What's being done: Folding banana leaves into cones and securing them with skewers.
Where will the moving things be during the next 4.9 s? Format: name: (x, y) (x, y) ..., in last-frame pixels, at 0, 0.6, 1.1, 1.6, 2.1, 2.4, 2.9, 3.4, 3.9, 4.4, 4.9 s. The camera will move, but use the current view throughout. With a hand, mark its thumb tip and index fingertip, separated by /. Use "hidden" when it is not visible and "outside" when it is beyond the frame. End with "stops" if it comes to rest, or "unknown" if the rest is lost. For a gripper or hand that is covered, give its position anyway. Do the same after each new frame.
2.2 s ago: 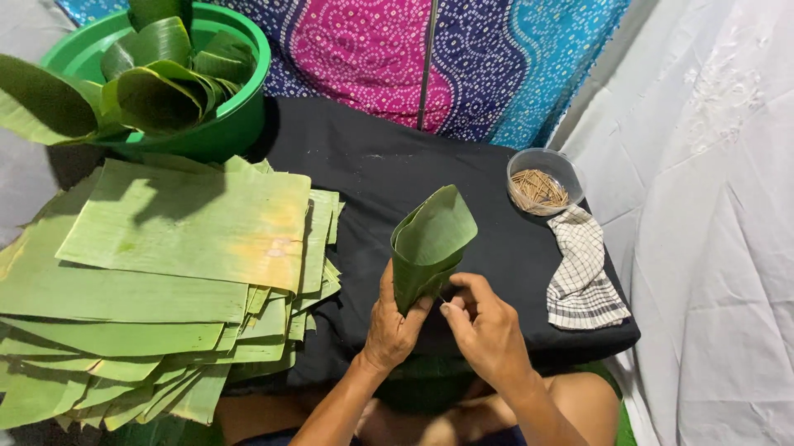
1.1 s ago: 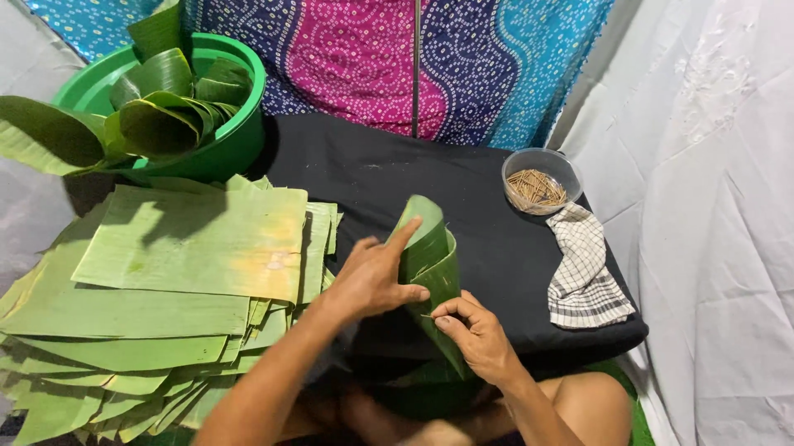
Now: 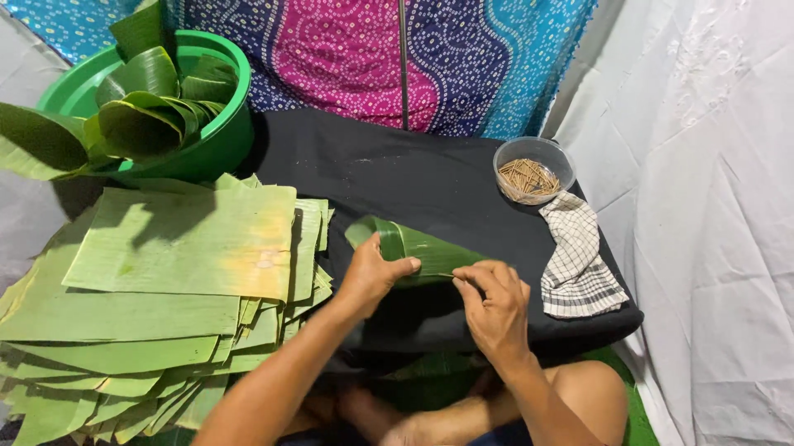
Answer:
rolled banana leaf cone: (419, 251) (433, 260) (426, 261) (430, 263) (436, 260) (441, 259) (441, 263) (438, 264) (413, 259) (413, 239) (402, 240)
small wooden skewer: (444, 275) (447, 281) (451, 286) (445, 285) (444, 283) (447, 285) (444, 289) (436, 274) (406, 283) (412, 258) (406, 268)
left hand: (420, 267)/(410, 244) (431, 275)/(419, 259) (436, 281)/(430, 272) (435, 283)/(426, 270) (420, 268)/(418, 261) (425, 272)/(423, 261) (428, 276)/(426, 268) (432, 279)/(430, 272) (409, 257)/(412, 251) (378, 203)/(348, 187) (329, 206)/(347, 197)
right hand: (456, 284)/(456, 275) (453, 288)/(456, 285) (455, 291)/(457, 287) (450, 288)/(454, 286) (453, 293)/(450, 285) (455, 292)/(452, 285) (450, 294)/(448, 286) (452, 292)/(457, 286) (444, 317)/(447, 270) (435, 301)/(432, 272) (426, 306)/(421, 284)

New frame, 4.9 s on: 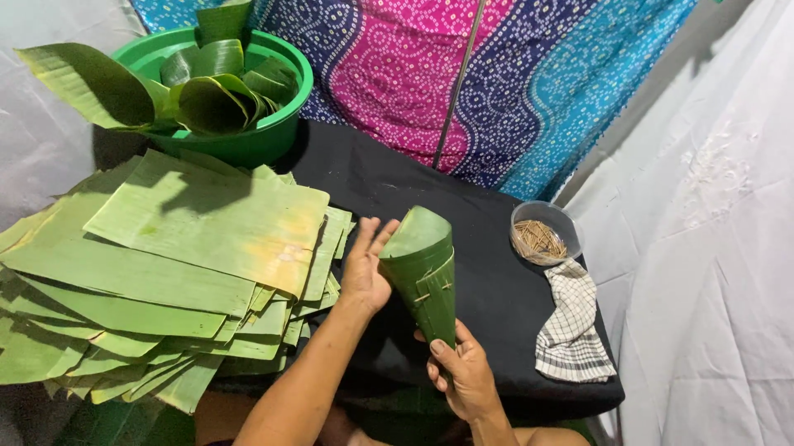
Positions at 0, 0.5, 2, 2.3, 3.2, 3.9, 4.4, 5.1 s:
rolled banana leaf cone: (424, 270) (436, 277) (461, 310) (469, 308) (437, 299) (423, 275) (423, 268) (445, 260)
small wooden skewer: (422, 297) (429, 315) hidden hidden (427, 308) hidden hidden hidden
left hand: (366, 222)/(378, 218) (410, 262)/(420, 260) (439, 299)/(443, 268) (454, 371)/(446, 257) (423, 276)/(436, 277) (407, 281)/(423, 282) (400, 274)/(429, 279) (430, 323)/(392, 260)
right hand: (434, 338)/(431, 316) (445, 334)/(441, 311) (481, 307)/(476, 293) (490, 303)/(479, 294) (449, 309)/(453, 287) (435, 316)/(445, 286) (414, 330)/(437, 290) (462, 286)/(458, 259)

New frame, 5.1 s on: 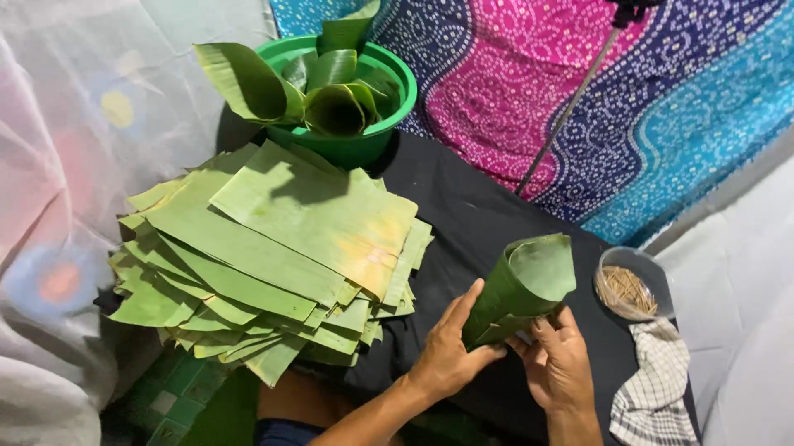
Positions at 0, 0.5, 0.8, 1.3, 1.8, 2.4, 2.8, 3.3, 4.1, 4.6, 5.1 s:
rolled banana leaf cone: (521, 287) (493, 238) (422, 191) (268, 75) (220, 28) (287, 90) (283, 98) stops
banana leaf sheet with yellow patch: (318, 216) (318, 216) (318, 216) (318, 216) (318, 216) (318, 216) (318, 216) (336, 210) (363, 224) (509, 309) (531, 327)
left hand: (501, 347)/(472, 276) (440, 286)/(427, 219) (384, 255)/(357, 181) (233, 129)/(218, 80) (185, 79)/(154, 32) (272, 117)/(236, 70) (247, 137)/(217, 109) (259, 182)/(250, 165) (274, 204)/(274, 193) (424, 277)/(426, 256) (483, 318)/(482, 287)
right hand: (539, 318)/(537, 289) (499, 287)/(512, 250) (433, 240)/(439, 206) (299, 135)/(299, 78) (263, 88)/(256, 31) (371, 186)/(376, 161) (416, 229)/(431, 209) (422, 243)/(430, 231) (444, 262)/(444, 255) (574, 362)/(573, 355) (584, 379)/(585, 370)

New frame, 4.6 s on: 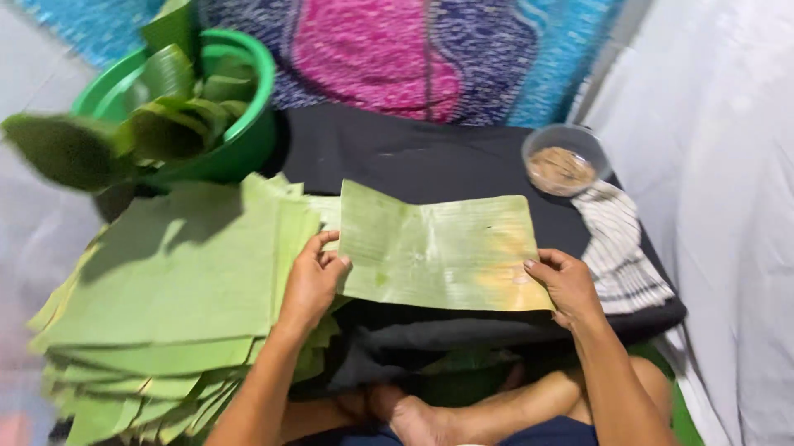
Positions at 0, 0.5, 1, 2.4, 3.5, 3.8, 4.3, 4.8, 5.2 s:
banana leaf sheet with yellow patch: (440, 251) (488, 256) (479, 260) (450, 265) (503, 274) (484, 268) (470, 273) (468, 265) (485, 257)
white checkered cloth: (620, 250) (620, 250) (620, 250) (620, 250) (620, 250) (620, 250) (605, 255) (528, 228) (417, 276)
left hand: (348, 262)/(343, 239) (426, 269)/(412, 239) (459, 237)/(461, 221) (456, 241)/(465, 226) (453, 231)/(459, 210) (451, 247)/(427, 213) (394, 308)/(382, 275) (398, 268)/(392, 244) (386, 261)/(372, 234)
right hand: (527, 264)/(525, 256) (541, 275)/(541, 265) (539, 277)/(536, 265) (536, 307)/(535, 261) (590, 226)/(582, 205) (595, 253)/(614, 229) (631, 264)/(635, 247) (564, 247)/(568, 228) (404, 276)/(400, 242)

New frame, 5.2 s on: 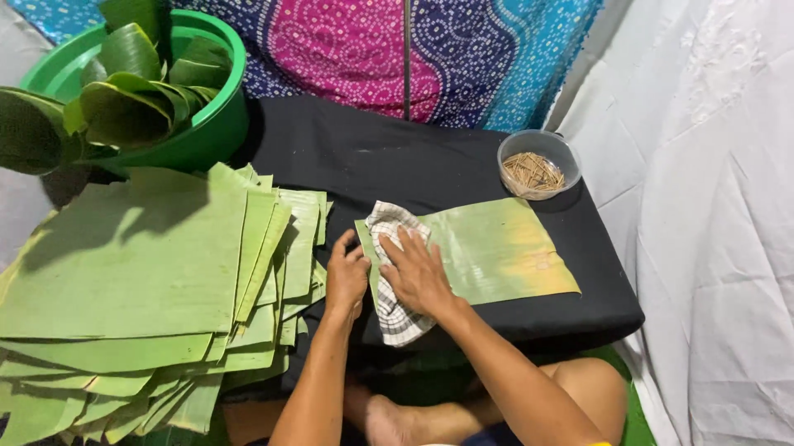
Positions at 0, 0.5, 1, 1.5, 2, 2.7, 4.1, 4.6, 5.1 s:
banana leaf sheet with yellow patch: (469, 254) (467, 258) (458, 258) (451, 263) (453, 263) (414, 217) (466, 266) (450, 271) (466, 267)
white checkered cloth: (399, 273) (396, 259) (448, 240) (514, 246) (539, 258) (549, 254) (391, 289) (470, 262) (441, 260)
left hand: (369, 258)/(356, 230) (359, 247)/(354, 235) (366, 252)/(365, 239) (363, 253)/(363, 240) (363, 250)/(362, 237) (323, 211)/(322, 190) (371, 297)/(372, 283) (367, 298)/(366, 270) (378, 288)/(372, 263)
right hand: (386, 272)/(384, 239) (368, 255)/(373, 223) (417, 239)/(429, 206) (481, 237)/(497, 207) (511, 251)/(526, 221) (530, 241)/(534, 219) (372, 278)/(372, 254) (453, 248)/(450, 228) (425, 253)/(422, 235)

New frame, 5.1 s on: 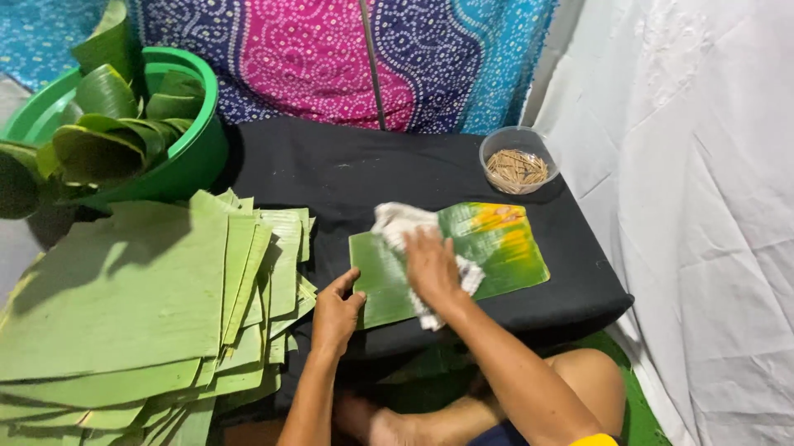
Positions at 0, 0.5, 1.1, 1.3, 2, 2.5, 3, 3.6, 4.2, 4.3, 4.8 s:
banana leaf sheet with yellow patch: (449, 264) (434, 272) (450, 257) (445, 256) (442, 256) (439, 263) (424, 259) (434, 232) (433, 254) stops
white checkered cloth: (422, 260) (472, 235) (382, 277) (412, 250) (524, 231) (517, 227) (546, 226) (555, 228) stops
left hand: (364, 294)/(357, 270) (344, 307)/(340, 279) (358, 291)/(349, 270) (358, 292)/(354, 271) (358, 291)/(353, 270) (353, 297)/(350, 275) (329, 282)/(332, 257) (258, 223)/(309, 226) (422, 266)/(418, 250) (428, 264)/(423, 245) (426, 239)/(418, 216)
right hand: (407, 254)/(403, 237) (459, 227)/(453, 216) (358, 282)/(359, 252) (393, 252)/(395, 221) (515, 219)/(514, 206) (500, 228)/(498, 206) (521, 249)/(518, 210) (530, 225)/(520, 221) (506, 248)/(501, 225) (504, 246)/(500, 219) (502, 249)/(493, 217)

